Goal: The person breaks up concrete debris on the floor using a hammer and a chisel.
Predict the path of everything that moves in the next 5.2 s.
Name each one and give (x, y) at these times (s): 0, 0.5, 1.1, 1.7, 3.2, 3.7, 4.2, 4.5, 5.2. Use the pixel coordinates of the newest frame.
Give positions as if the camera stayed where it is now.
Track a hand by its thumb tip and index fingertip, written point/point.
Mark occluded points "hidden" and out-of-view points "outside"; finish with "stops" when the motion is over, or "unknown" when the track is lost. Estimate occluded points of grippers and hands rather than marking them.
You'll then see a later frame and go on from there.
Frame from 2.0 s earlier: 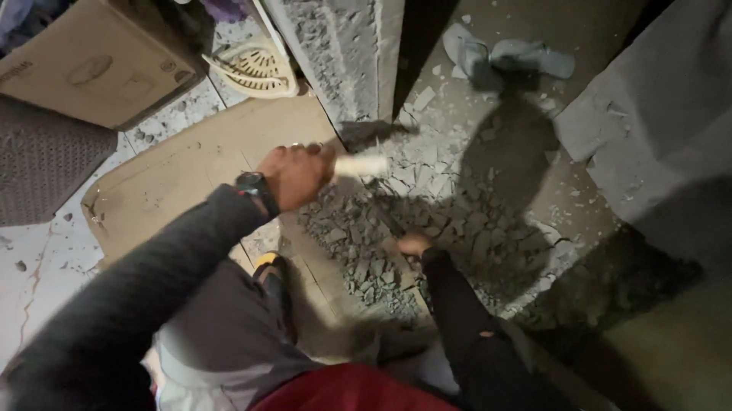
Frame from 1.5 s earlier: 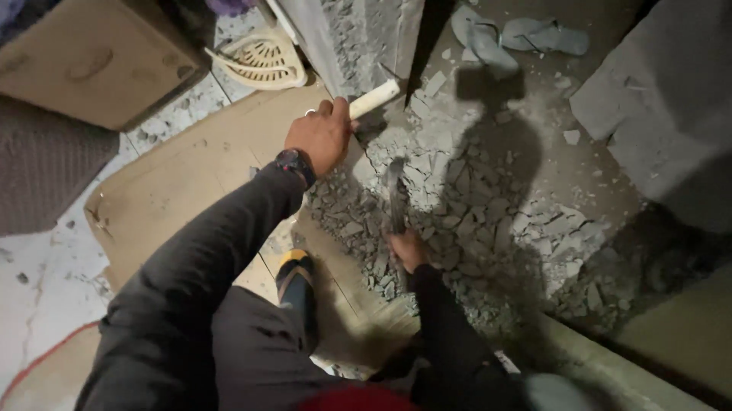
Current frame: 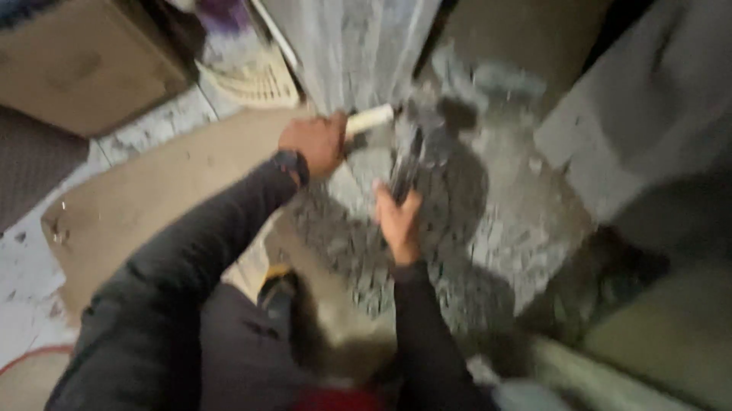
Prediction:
claw hammer with dark handle: (407, 168) (462, 181) (446, 201) (422, 201) (421, 201) (435, 174) (419, 182) (419, 189) (420, 200)
chisel with white pipe handle: (360, 122) (366, 129) (368, 121) (372, 121) (380, 125) (383, 118) (384, 114) (386, 117) (381, 123)
left hand: (343, 148)/(333, 136) (353, 143)/(336, 135) (355, 139)/(339, 132) (356, 138)/(340, 131) (366, 142)/(353, 133) (371, 137)/(355, 133) (368, 136)/(355, 133) (374, 138)/(356, 133) (358, 136)/(356, 133)
right hand: (379, 193)/(376, 203) (433, 186)/(416, 209) (393, 199)/(397, 207) (380, 200)/(374, 214) (400, 201)/(392, 227) (404, 184)/(400, 197) (393, 199)/(386, 215) (397, 193)/(387, 209) (398, 198)/(399, 214)

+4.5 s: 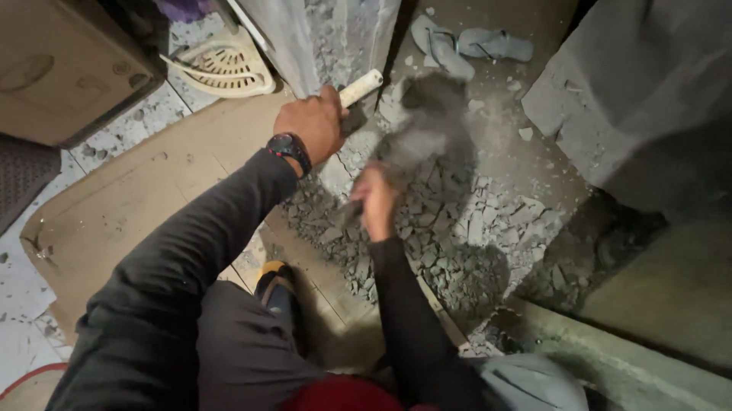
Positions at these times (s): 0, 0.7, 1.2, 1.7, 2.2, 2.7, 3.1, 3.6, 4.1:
claw hammer with dark handle: (395, 166) (397, 176) (397, 162) (379, 170) (375, 173) (374, 163) (505, 210) (379, 186) (388, 180)
chisel with white pipe handle: (352, 92) (348, 100) (350, 92) (349, 101) (350, 96) (351, 93) (352, 95) (332, 103) (332, 115)
left hand: (342, 116)/(323, 113) (325, 117)/(323, 113) (331, 114)/(325, 111) (329, 112)/(323, 113) (326, 109)/(323, 110) (326, 111)/(322, 110) (330, 112)/(324, 110) (311, 121)/(298, 116) (317, 132)/(302, 120)
right hand: (372, 172)/(364, 189) (374, 177)/(377, 193) (368, 178)/(371, 187) (363, 169)/(368, 182) (350, 175)/(353, 188) (349, 175)/(352, 188) (455, 181)/(449, 192) (360, 188)/(366, 196) (371, 177)/(374, 192)

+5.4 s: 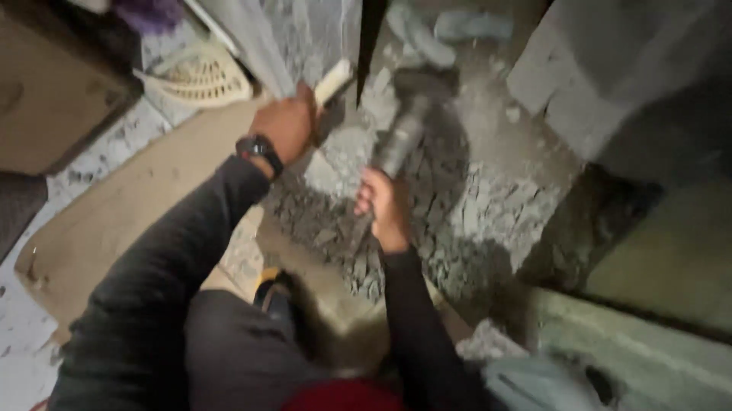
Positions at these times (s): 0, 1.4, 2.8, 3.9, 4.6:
claw hammer with dark handle: (389, 158) (354, 220) (370, 141) (384, 146) (422, 178)
chisel with white pipe handle: (326, 88) (257, 145) (310, 93) (322, 96) (324, 89)
left hand: (320, 106)/(301, 98) (238, 151)/(236, 136) (294, 107)/(281, 99) (308, 102)/(298, 94) (304, 104)/(302, 100)
right hand: (370, 167)/(368, 174) (340, 235)/(343, 243) (381, 172)/(388, 167) (389, 165)/(393, 181) (372, 190)/(388, 205)

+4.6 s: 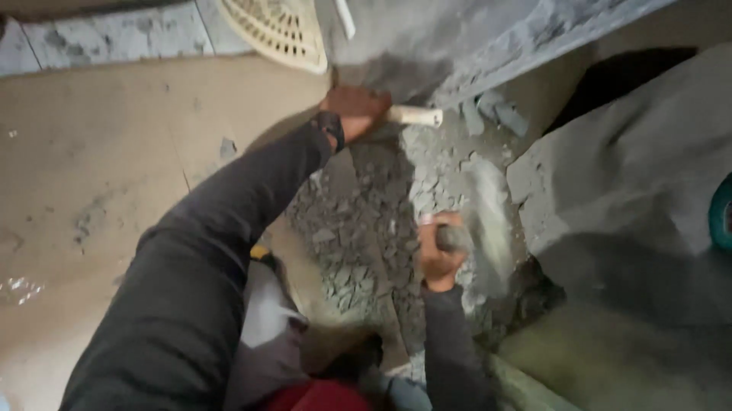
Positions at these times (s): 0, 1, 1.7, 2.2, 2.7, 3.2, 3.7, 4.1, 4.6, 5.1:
claw hammer with dark handle: (469, 234) (445, 204) (474, 215) (468, 187) (397, 195) (419, 206) (424, 209) (467, 273) (488, 248) (365, 207)
chisel with white pipe handle: (405, 114) (360, 167) (421, 131) (418, 117) (354, 124) (382, 134) (384, 125) (398, 127) (393, 124) (323, 168)
left hand: (382, 116)/(378, 111) (347, 180)/(337, 169) (406, 151)/(390, 136) (402, 140)/(382, 129) (342, 133)/(329, 125) (364, 150)/(360, 132) (368, 138)/(357, 125) (382, 138)/(366, 127) (380, 136)/(362, 126) (310, 163)/(300, 163)
right hand: (420, 223)/(427, 242) (424, 210)/(420, 228) (479, 227)/(439, 219) (470, 206)/(429, 213) (392, 197)/(373, 222) (411, 201)/(399, 218) (413, 205)/(402, 225) (437, 221)/(432, 238) (444, 211)/(429, 226) (349, 219)/(348, 235)

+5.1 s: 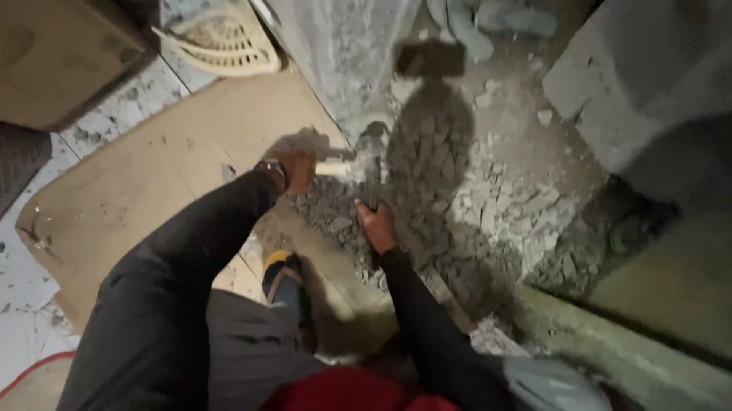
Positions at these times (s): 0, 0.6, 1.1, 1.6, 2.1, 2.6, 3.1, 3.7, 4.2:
claw hammer with dark handle: (372, 192) (378, 212) (381, 209) (380, 209) (421, 149) (454, 103) (393, 139) (510, 202) (459, 167)
chisel with white pipe handle: (327, 168) (330, 168) (330, 154) (357, 92) (364, 78) (367, 76) (367, 118) (366, 105) (351, 91)
left hand: (312, 168)/(304, 171) (313, 164)/(312, 155) (315, 167)/(309, 153) (347, 112)/(331, 95) (361, 109)/(339, 108) (362, 109)/(343, 113) (368, 135)/(351, 126) (350, 136)/(338, 124) (338, 116)/(320, 107)
right hand: (359, 208)/(365, 224) (366, 225)/(371, 222) (366, 225)/(370, 226) (367, 228)/(369, 233) (417, 158)/(400, 180) (449, 138)/(418, 171) (393, 151)/(384, 186) (481, 205)/(474, 222) (410, 179)/(416, 207)

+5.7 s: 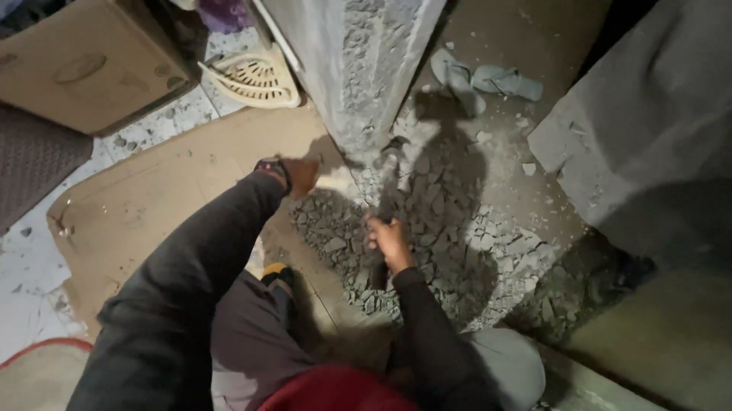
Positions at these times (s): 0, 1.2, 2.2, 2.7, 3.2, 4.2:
claw hammer with dark handle: (387, 205) (401, 189) (430, 245) (433, 219) (400, 236) (421, 194)
chisel with white pipe handle: (329, 182) (337, 106) (341, 100) (339, 91) (347, 101) (377, 137)
left hand: (322, 170)/(310, 175) (325, 118)/(320, 101) (326, 114)/(324, 92) (318, 103)/(322, 99) (326, 118)/(330, 103) (358, 151)/(360, 137)
right hand: (367, 215)/(371, 221) (379, 199)/(380, 223) (404, 217)/(412, 216) (419, 206)/(435, 200) (386, 206)/(395, 206) (403, 198)/(403, 212)

